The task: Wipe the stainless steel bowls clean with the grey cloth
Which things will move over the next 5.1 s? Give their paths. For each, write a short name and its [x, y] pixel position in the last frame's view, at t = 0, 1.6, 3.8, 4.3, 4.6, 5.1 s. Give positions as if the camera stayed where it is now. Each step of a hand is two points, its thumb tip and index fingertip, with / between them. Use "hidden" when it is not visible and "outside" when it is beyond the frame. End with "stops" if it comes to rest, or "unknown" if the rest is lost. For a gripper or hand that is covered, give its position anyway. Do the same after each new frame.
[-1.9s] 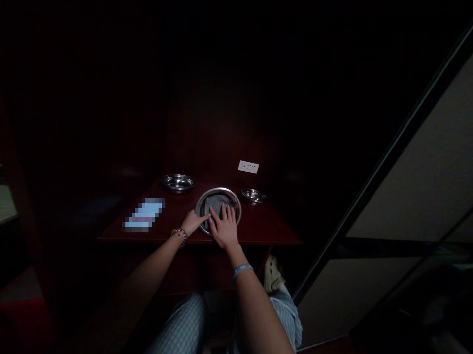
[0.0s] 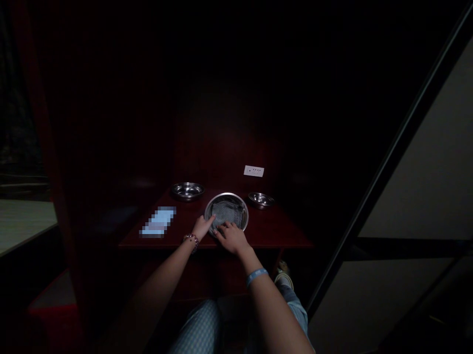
grey cloth: [225, 215] [225, 217] [216, 225] [221, 224] [234, 214] [240, 209]
right hand: [214, 230]/[215, 228] [220, 228]/[218, 209] [201, 243]/[209, 225] [212, 236]/[215, 227] [230, 224]/[232, 215] [236, 220]/[241, 206]

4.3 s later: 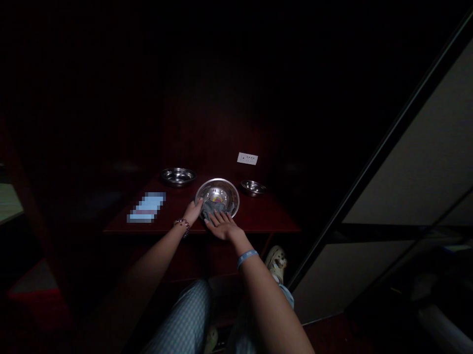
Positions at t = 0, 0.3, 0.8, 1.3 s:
grey cloth: [214, 210] [227, 201] [233, 196] [237, 193]
right hand: [205, 222]/[208, 214] [223, 210]/[225, 202] [229, 207]/[234, 193] [236, 199]/[239, 193]

